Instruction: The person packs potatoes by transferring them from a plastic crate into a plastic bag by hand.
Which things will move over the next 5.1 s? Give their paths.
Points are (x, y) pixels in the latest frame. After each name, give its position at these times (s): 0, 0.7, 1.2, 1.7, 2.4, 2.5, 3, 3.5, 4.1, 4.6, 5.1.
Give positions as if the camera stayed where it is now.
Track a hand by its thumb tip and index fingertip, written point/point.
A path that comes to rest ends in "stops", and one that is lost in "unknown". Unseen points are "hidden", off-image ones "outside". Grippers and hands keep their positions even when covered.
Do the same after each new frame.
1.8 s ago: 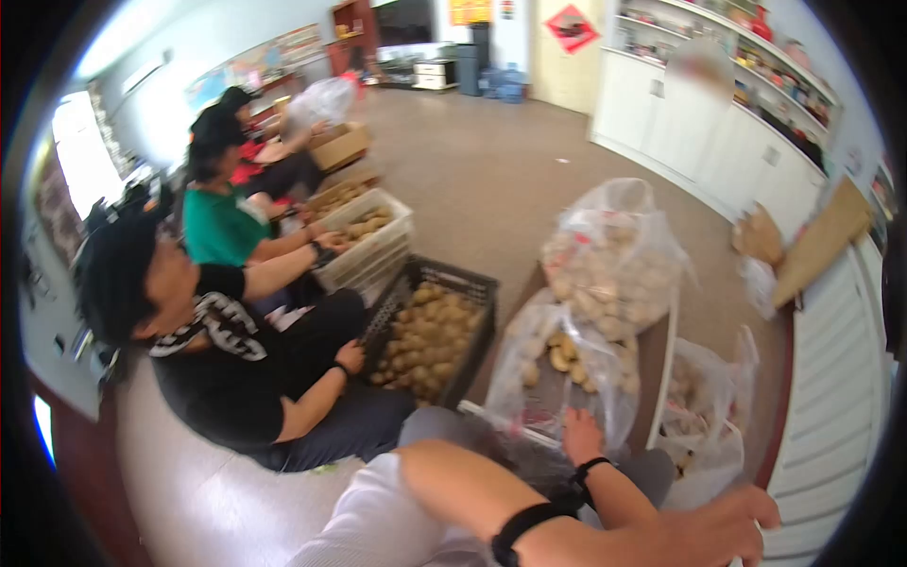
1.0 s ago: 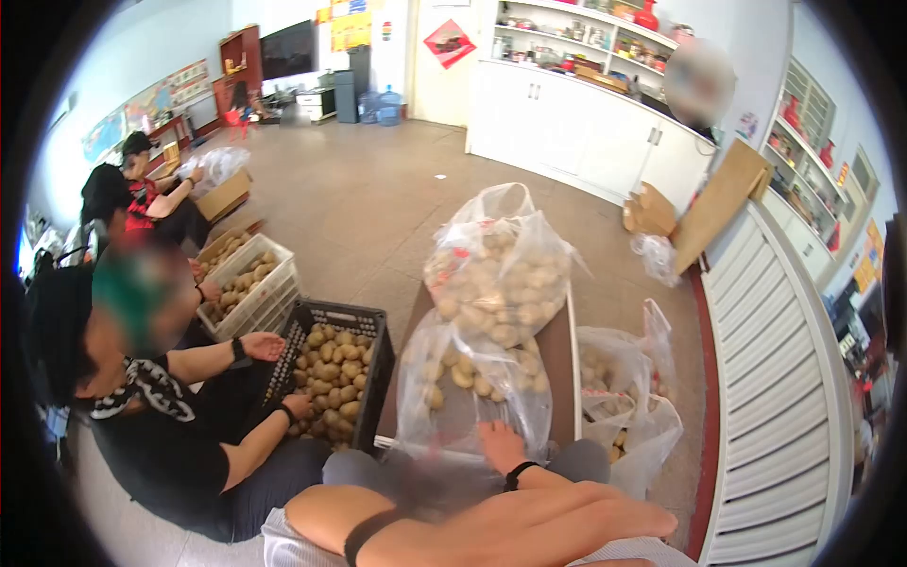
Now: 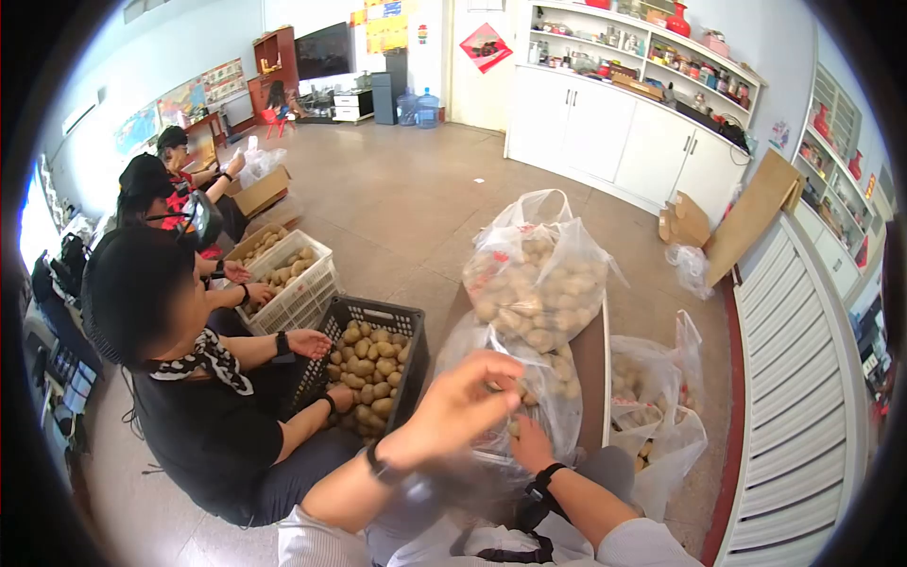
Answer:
potato: (514, 425) (464, 403) (406, 375) (390, 376) (394, 372) (395, 374) hidden hidden hidden hidden hidden
left hand: (514, 399)/(520, 372) (468, 383)/(473, 393) (400, 357)/(408, 365) (386, 363)/(392, 367) (387, 360)/(384, 362) (390, 360)/(389, 362) (405, 358)/(405, 360) (412, 358)/(409, 358) (414, 359)/(413, 361) (421, 360)/(418, 363) (424, 356)/(424, 361)
right hand: (516, 432)/(517, 416) (457, 408)/(467, 388) (495, 424)/(501, 408) (535, 377)/(549, 359) (518, 370)/(537, 352) (517, 374)/(536, 352) (526, 387)/(537, 364) (521, 394)/(528, 361) (518, 414)/(522, 387) (520, 407)/(525, 387) (523, 401)/(524, 383)

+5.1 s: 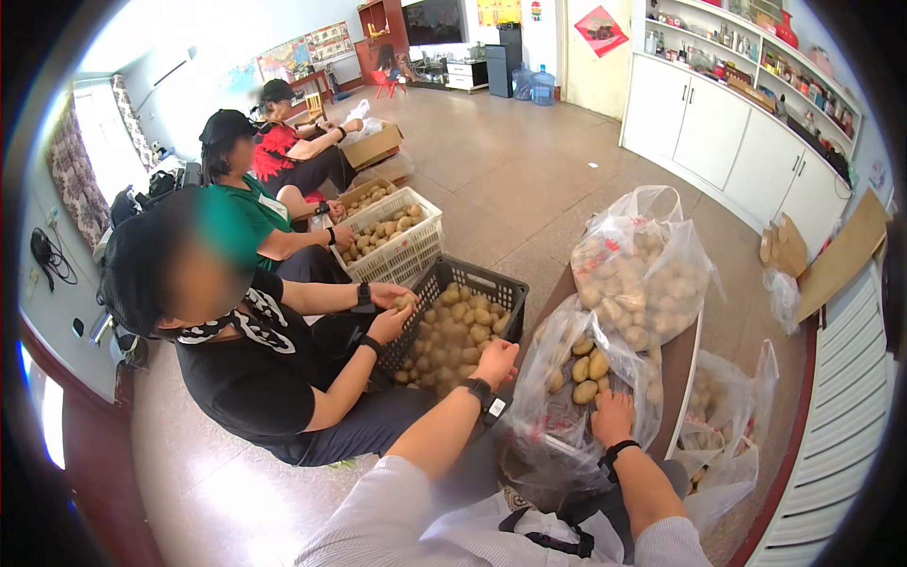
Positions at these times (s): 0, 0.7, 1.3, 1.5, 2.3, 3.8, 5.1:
potato: (601, 398) (546, 381) (495, 353) (488, 351) hidden hidden hidden
potato: hidden (622, 412) (622, 412) (620, 413) (609, 418) (491, 352) hidden
left hand: (516, 343)/(514, 347) (553, 362)/(555, 369) (497, 340)/(501, 341) (490, 348)/(492, 346) (503, 343)/(502, 346) (489, 329)/(493, 345) (478, 357)/(473, 361)
right hand: (600, 409)/(606, 391) (551, 380)/(560, 379) (592, 424)/(606, 404) (590, 430)/(602, 408) (592, 422)/(598, 407) (611, 394)/(631, 377) (600, 411)/(617, 390)

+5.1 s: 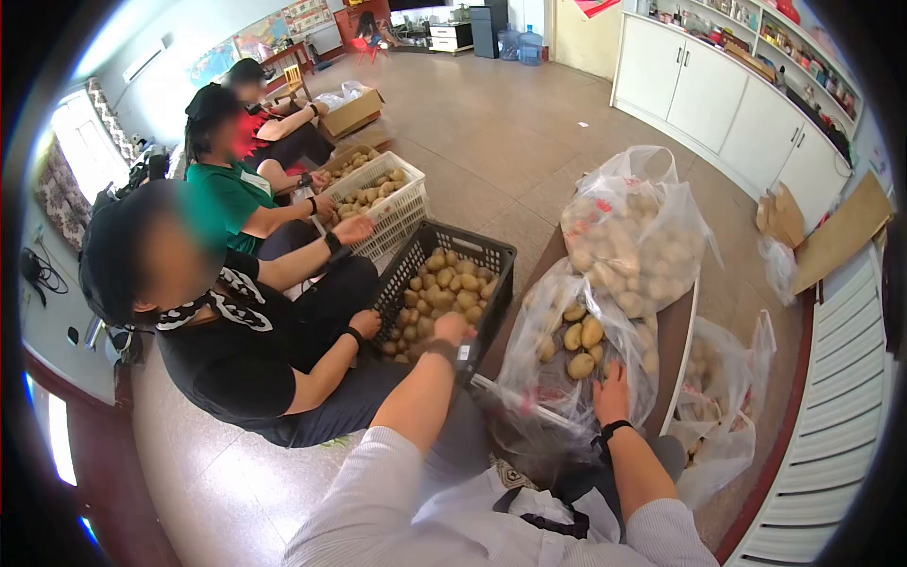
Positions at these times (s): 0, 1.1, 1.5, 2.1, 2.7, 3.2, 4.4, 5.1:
potato: (581, 366) (583, 370) (538, 352) (502, 327) (472, 319) hidden hidden hidden
potato: hidden hidden hidden hidden hidden (583, 386) (495, 317) (466, 319)
left hand: (469, 325)/(465, 329) (517, 318)/(515, 320) (539, 329)/(540, 339) (501, 309)/(505, 319) (471, 311)/(476, 315) (469, 315)/(470, 319) (489, 297)/(498, 312) (467, 309)/(468, 315)
right hand: (599, 381)/(616, 358) (598, 359)/(591, 354) (545, 345)/(538, 346) (567, 364)/(577, 347) (575, 387)/(578, 363) (578, 393)/(585, 372) (542, 367)/(544, 362) (557, 372)/(559, 350)

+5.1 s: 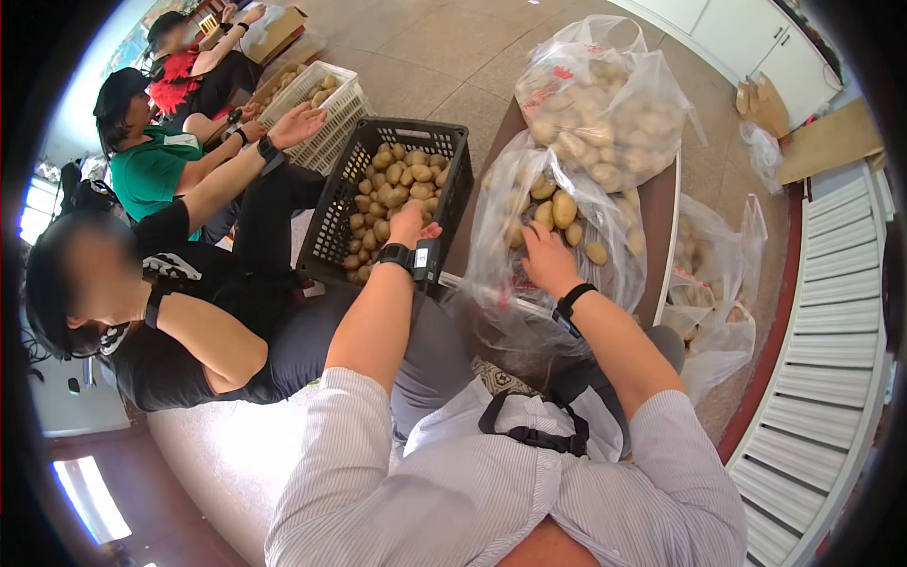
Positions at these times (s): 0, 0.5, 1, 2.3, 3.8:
potato: (514, 235) (505, 225) (510, 257) (490, 234) hidden
potato: hidden hidden (531, 232) (531, 232) (561, 269)
left hand: (416, 198)/(420, 205) (484, 214)/(479, 223) (471, 229)/(469, 235) (497, 206)/(502, 229) (419, 198)/(424, 203)
right hand: (528, 254)/(527, 229) (496, 254)/(494, 228) (513, 268)/(517, 243) (507, 241)/(511, 234) (558, 278)/(569, 259)

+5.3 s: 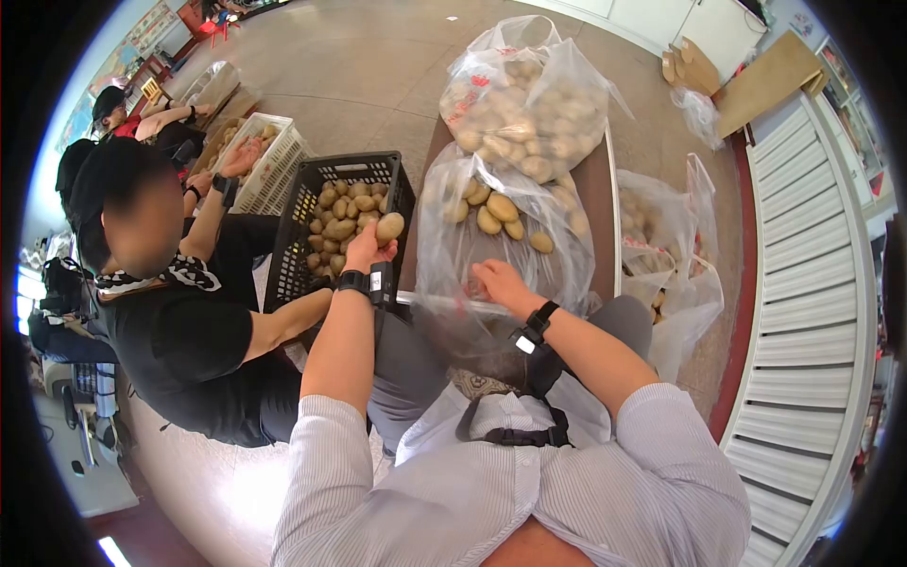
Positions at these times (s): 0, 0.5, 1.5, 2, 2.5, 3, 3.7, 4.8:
partly filled clear plastic bag: (503, 244) (499, 249) (496, 256) (493, 272) (500, 269) (499, 267) (498, 267) (489, 272)
left hand: (371, 214)/(386, 222) (391, 224)/(390, 235) (451, 287)/(444, 288) (451, 313)/(445, 310) (442, 325)/(441, 308) (436, 320)/(433, 308) (454, 278)/(458, 280) (442, 272)/(443, 251)
right hand: (474, 263)/(477, 275) (567, 233)/(591, 228) (546, 281)/(540, 292) (538, 305)/(536, 311) (573, 300)/(574, 301) (525, 275)/(524, 270) (494, 356)/(487, 344) (487, 343)/(486, 338)

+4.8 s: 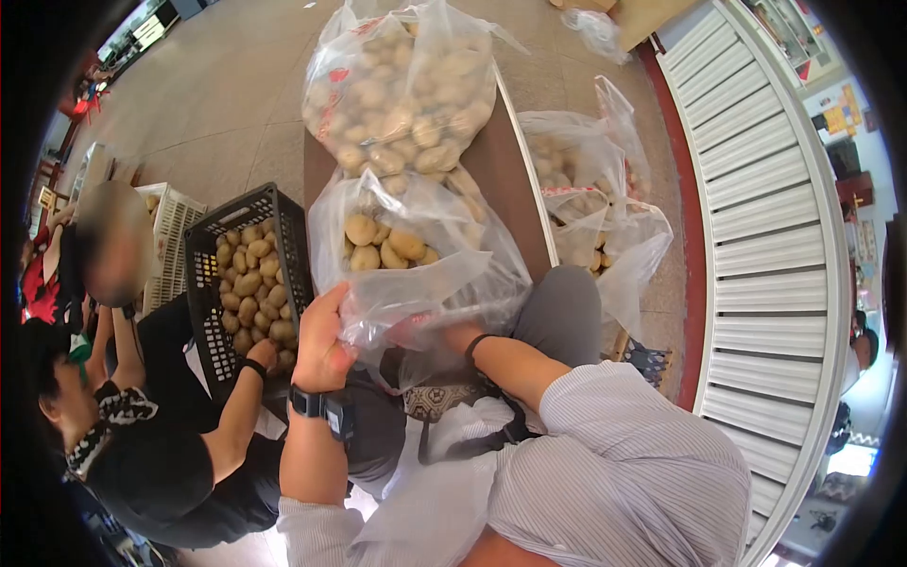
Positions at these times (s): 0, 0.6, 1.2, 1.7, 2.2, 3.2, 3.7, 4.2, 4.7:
partly filled clear plastic bag: (418, 269) (415, 266) (392, 272) (395, 285) stops
potato: hidden hidden (454, 325) (385, 319) (272, 276) hidden hidden hidden hidden
potato: hidden hidden (430, 294) (428, 283) (426, 273) (438, 291) (361, 275) (328, 279) (282, 280)
left hand: (359, 314)/(355, 282) (322, 277)/(302, 271) (379, 334)/(374, 329) (377, 288)/(388, 296) (252, 265)/(266, 262) (266, 306)/(263, 313) (322, 266)/(331, 267) (312, 264)/(320, 263) (280, 279)/(275, 266)
right hand: (445, 330)/(443, 324) (440, 352)/(444, 344) (443, 321)/(438, 318) (383, 308)/(385, 299) (412, 284)/(420, 271) (431, 303)/(433, 279) (370, 291)/(372, 272) (384, 282)/(390, 260) (419, 273)/(409, 234)

